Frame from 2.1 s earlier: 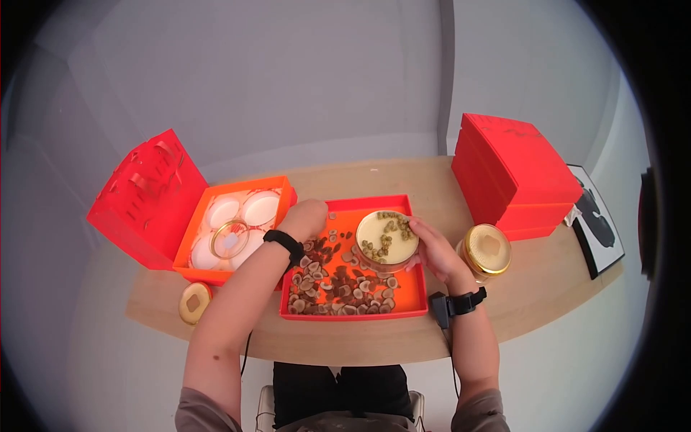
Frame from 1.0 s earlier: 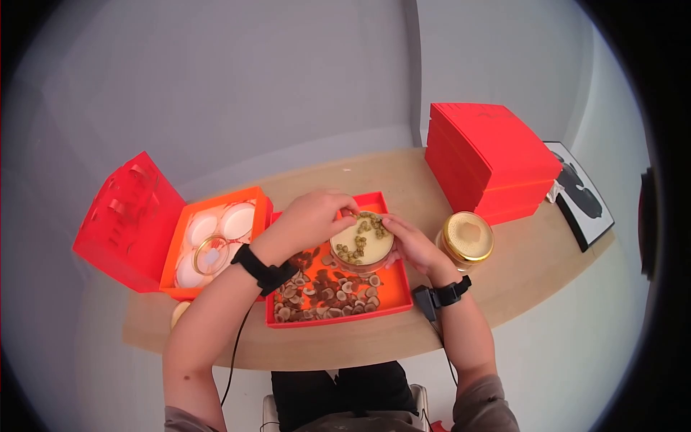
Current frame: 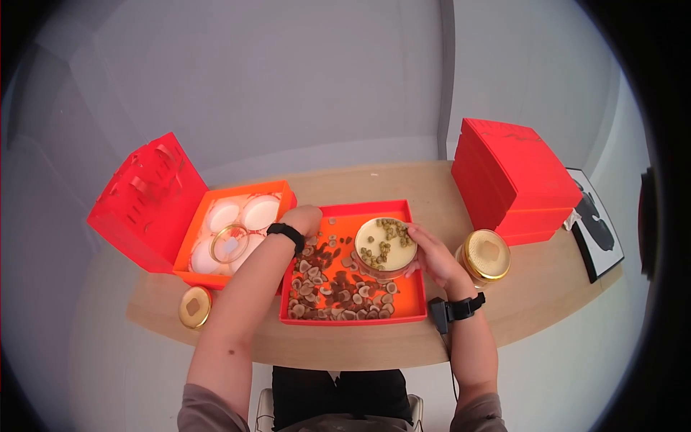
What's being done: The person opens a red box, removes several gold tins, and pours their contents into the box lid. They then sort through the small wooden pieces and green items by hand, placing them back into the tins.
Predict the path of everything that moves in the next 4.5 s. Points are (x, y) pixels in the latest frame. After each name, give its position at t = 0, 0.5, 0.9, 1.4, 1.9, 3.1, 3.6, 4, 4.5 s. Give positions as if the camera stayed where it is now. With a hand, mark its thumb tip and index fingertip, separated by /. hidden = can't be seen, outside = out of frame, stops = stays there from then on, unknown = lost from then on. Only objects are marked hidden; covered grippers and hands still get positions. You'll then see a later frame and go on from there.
left hand: (307, 234)/(309, 228) (308, 234)/(309, 228) (310, 235)/(312, 227) (311, 235)/(312, 230) (318, 242)/(323, 235) (378, 237)/(377, 232) (389, 243)/(390, 237) (386, 238)/(390, 235) (337, 222)/(341, 217)

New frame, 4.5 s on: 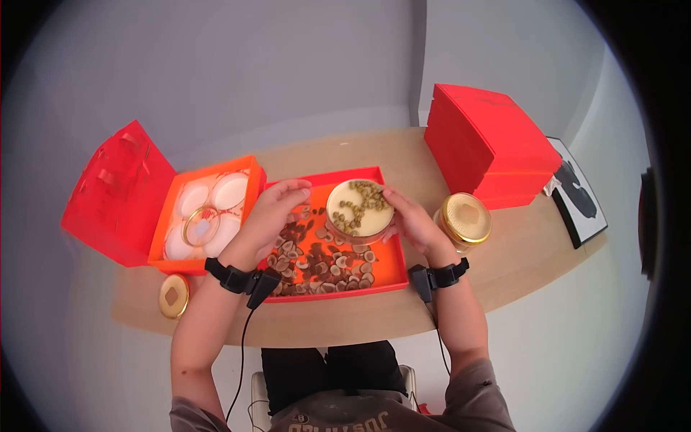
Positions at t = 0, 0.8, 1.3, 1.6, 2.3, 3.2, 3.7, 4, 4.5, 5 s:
round gold-rimmed tin with green pieces: (360, 212) (262, 204) (212, 201) (214, 201) stops
left hand: (306, 191)/(310, 186) (222, 198)/(258, 189) (181, 207)/(206, 192) (185, 207)/(210, 193) stops
right hand: (386, 189)/(371, 194) (293, 176)/(286, 187) (281, 216)/(283, 207) (276, 222)/(274, 211) (277, 230)/(276, 228) (284, 234)/(284, 231) (281, 233)/(285, 232) (286, 233)/(288, 230) (286, 236)/(283, 232) (283, 238)/(282, 234)

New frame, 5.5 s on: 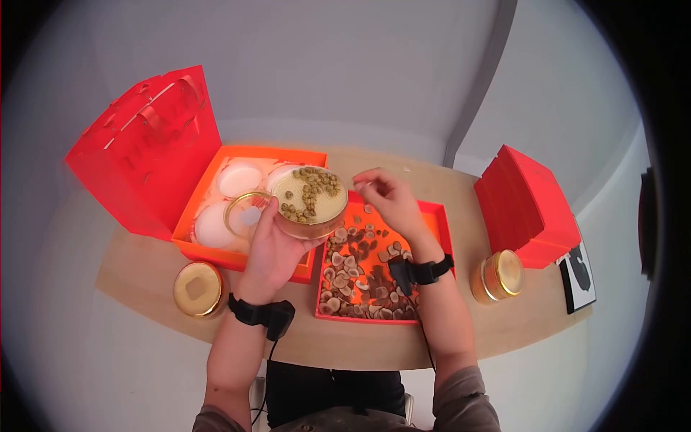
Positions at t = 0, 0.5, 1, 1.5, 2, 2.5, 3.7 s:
right hand: (357, 196)/(352, 191) (342, 181)/(337, 174) (344, 231)/(341, 234) (335, 248)/(333, 239) (334, 241)/(335, 240) (332, 248)/(335, 243) (333, 256)/(333, 253)

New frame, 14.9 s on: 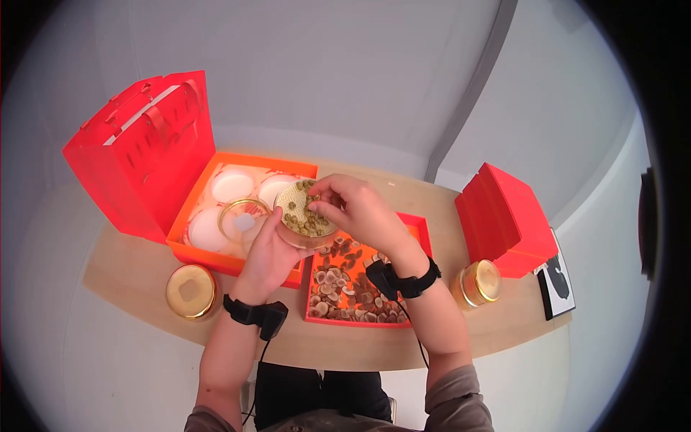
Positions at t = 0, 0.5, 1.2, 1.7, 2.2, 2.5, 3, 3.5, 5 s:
right hand: (316, 206)/(316, 194) (354, 209)/(352, 203) (320, 279)/(322, 272) (331, 272)/(330, 266) (341, 259)/(337, 256) (350, 252)/(347, 251) (338, 265)/(337, 260) (331, 263)/(332, 261) (334, 252)/(327, 247)

